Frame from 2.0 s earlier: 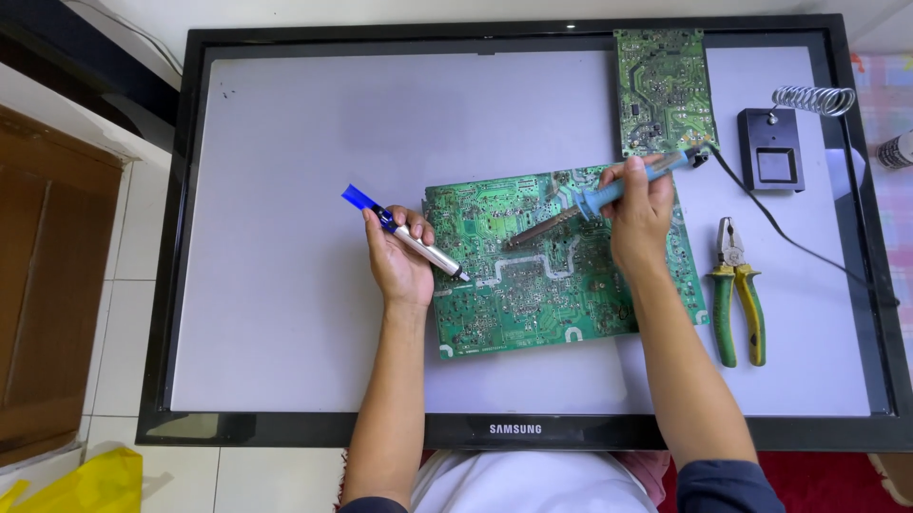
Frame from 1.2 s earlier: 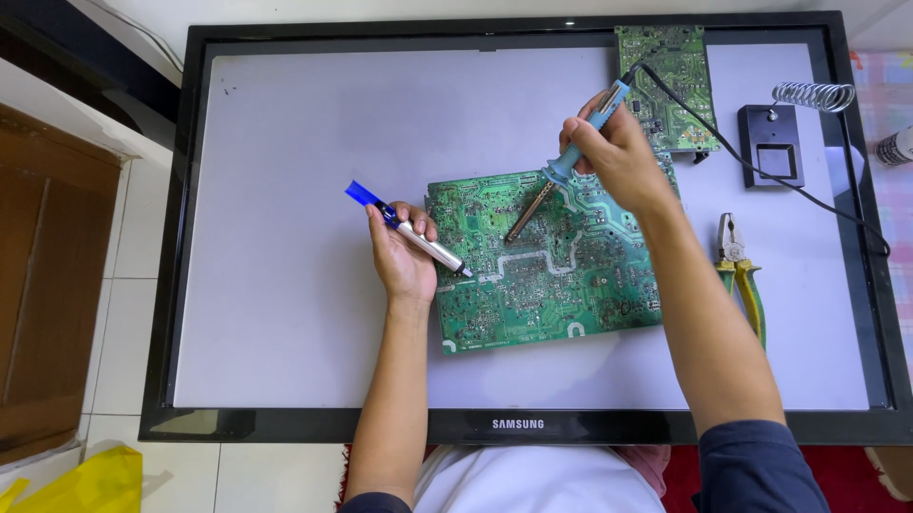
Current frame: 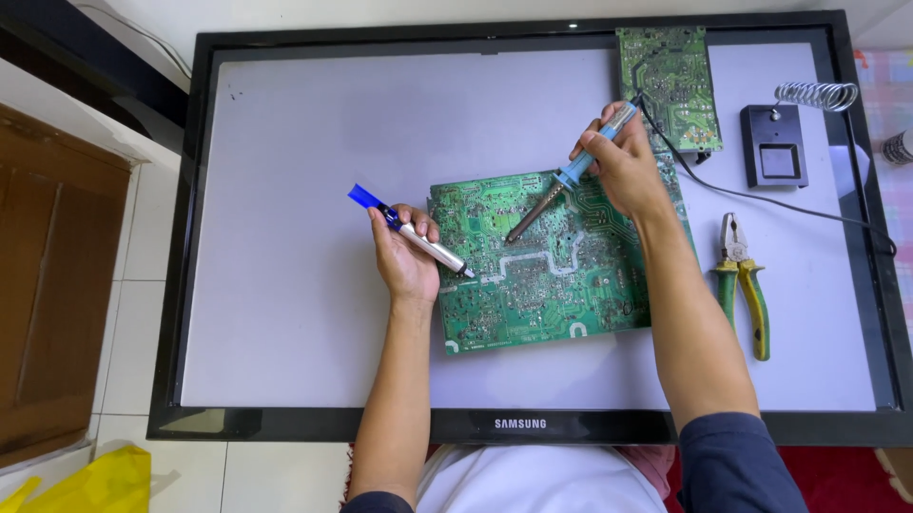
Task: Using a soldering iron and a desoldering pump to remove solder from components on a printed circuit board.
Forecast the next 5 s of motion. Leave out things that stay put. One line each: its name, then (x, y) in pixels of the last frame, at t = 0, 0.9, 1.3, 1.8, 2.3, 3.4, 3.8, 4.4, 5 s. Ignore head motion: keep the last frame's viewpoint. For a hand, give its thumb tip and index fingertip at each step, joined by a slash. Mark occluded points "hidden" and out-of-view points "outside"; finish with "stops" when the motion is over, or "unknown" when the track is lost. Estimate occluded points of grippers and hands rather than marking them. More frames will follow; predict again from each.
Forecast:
light blue soldering iron: (575, 170) (576, 166) (568, 170) (535, 167) (564, 176) (592, 219) (590, 224) (528, 187) (601, 241)
right hand: (585, 136)/(607, 118) (593, 124)/(605, 113) (574, 147)/(587, 123) (525, 142)/(536, 127) (569, 155)/(577, 138) (616, 194)/(627, 196) (614, 202)/(633, 201) (519, 171)/(528, 160) (629, 227)/(644, 230)

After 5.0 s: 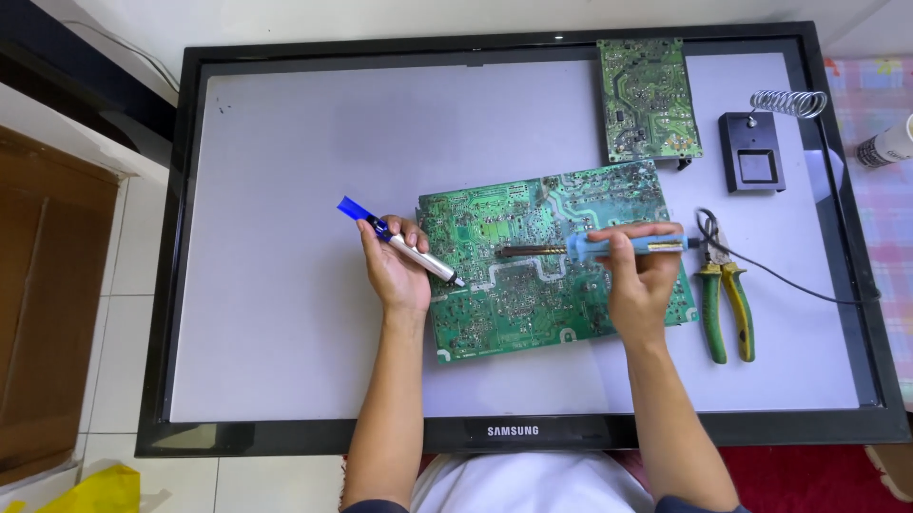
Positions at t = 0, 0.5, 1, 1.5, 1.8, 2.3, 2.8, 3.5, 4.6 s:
light blue soldering iron: (588, 247) (584, 247) (575, 240) (496, 189) (578, 229) (555, 253) (597, 225) (570, 233) (587, 212)
right hand: (614, 233)/(629, 236) (611, 233)/(624, 237) (589, 223)/(608, 224) (471, 195)/(495, 178) (600, 210)/(615, 211) (555, 252)/(570, 244) (636, 204)/(646, 210) (588, 214)/(604, 212) (620, 180)/(629, 182)

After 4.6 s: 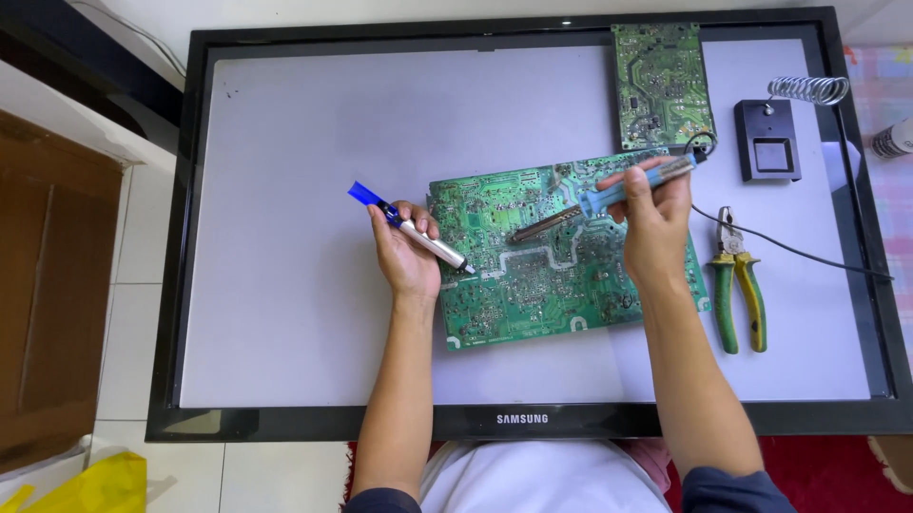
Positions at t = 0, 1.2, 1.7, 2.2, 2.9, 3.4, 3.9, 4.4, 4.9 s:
light blue soldering iron: (599, 200) (435, 184) (550, 171) (578, 226) (518, 266) (510, 200) (592, 228) (593, 244) (587, 229)
blue and silver desoldering pump: (411, 229) (410, 231) (410, 232) (411, 231) (409, 232) (409, 232) (397, 234) (426, 260) (447, 205)
left hand: (364, 204)/(403, 215) (362, 207)/(403, 218) (363, 206)/(402, 216) (364, 206)/(403, 216) (362, 206)/(400, 216) (361, 209)/(401, 217) (341, 220)/(394, 225) (368, 255)/(436, 279) (451, 192)/(459, 191)
right hand: (633, 167)/(643, 169) (438, 201)/(439, 170) (554, 142)/(582, 116) (591, 209)/(611, 206) (495, 269)/(501, 268) (486, 205)/(506, 194) (611, 209)/(626, 205) (617, 230)/(636, 233) (593, 217)/(615, 213)

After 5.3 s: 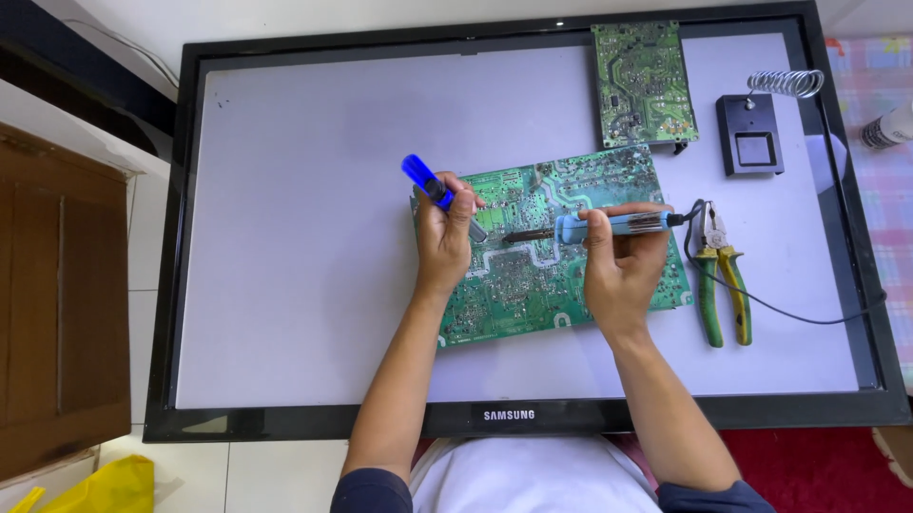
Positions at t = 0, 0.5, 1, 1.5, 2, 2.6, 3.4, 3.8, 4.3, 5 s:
light blue soldering iron: (579, 228) (585, 231) (594, 231) (574, 228) (576, 226) (548, 228) (549, 215) (572, 228) (564, 236) (552, 219)
blue and silver desoldering pump: (448, 202) (472, 213) (415, 225) (440, 241) (447, 243) (402, 241) (434, 240) (434, 239) (410, 246) (381, 237)
left hand: (464, 193)/(464, 192) (501, 207)/(496, 210) (380, 217)/(425, 222) (416, 219)/(456, 252) (450, 241)/(471, 256) (333, 232)/(396, 241) (433, 227)/(453, 245) (430, 225)/(452, 244) (397, 230)/(425, 247) (382, 220)/(394, 236)
right hand: (596, 212)/(613, 213) (603, 214)/(621, 215) (619, 216)/(631, 217) (589, 212)/(608, 212) (596, 212)/(612, 212) (546, 220)/(561, 212) (552, 209)/(568, 197) (581, 217)/(599, 214) (570, 230)/(591, 225) (556, 211)/(575, 202)

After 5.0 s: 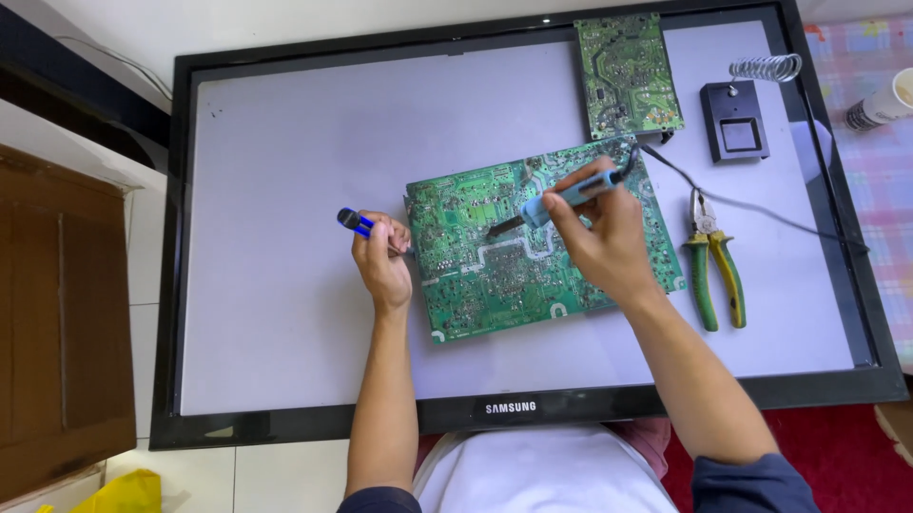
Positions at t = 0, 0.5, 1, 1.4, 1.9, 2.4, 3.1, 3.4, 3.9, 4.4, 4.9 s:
light blue soldering iron: (542, 208) (541, 201) (552, 201) (519, 181) (554, 192) (570, 203) (558, 240) (554, 253) (587, 250) (583, 255) (582, 258)
left hand: (377, 219)/(389, 234) (355, 224)/(392, 252) (365, 220)/(390, 233) (363, 222)/(388, 232) (364, 226)/(388, 231) stops
right hand: (546, 200)/(564, 191) (547, 180)/(562, 176) (556, 197)/(565, 185) (514, 182)/(511, 168) (557, 172)/(574, 174) (586, 184)/(593, 190) (568, 230)/(583, 231) (557, 250)/(565, 253) (610, 247)/(601, 245) (605, 254)/(597, 256) (603, 255)/(595, 258)

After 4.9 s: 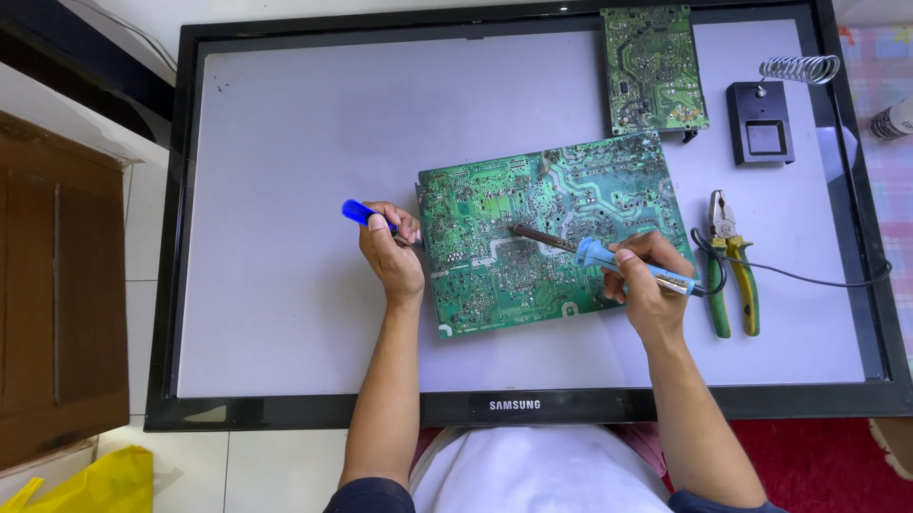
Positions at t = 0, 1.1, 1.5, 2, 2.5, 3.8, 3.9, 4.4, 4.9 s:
light blue soldering iron: (599, 255) (577, 258) (580, 231) (562, 243) (585, 239) (594, 241) (602, 247) (615, 244) (599, 241)
blue and silver desoldering pump: (382, 224) (381, 221) (381, 220) (378, 221) (374, 223) (451, 188) (463, 189) (486, 185) (379, 208)
left hand: (372, 214)/(398, 221) (369, 210)/(395, 217) (369, 211)/(395, 218) (364, 212)/(390, 219) (361, 212)/(387, 219) (443, 172)/(467, 187) (455, 170)/(478, 185) (532, 194)/(509, 182) (370, 193)/(388, 195)
right hand: (621, 253)/(612, 255) (579, 268)/(581, 274) (594, 221)/(598, 243) (566, 239)/(582, 250) (604, 222)/(605, 250) (612, 226)/(610, 248) (622, 231)/(618, 252) (634, 228)/(631, 250) (617, 225)/(614, 246)

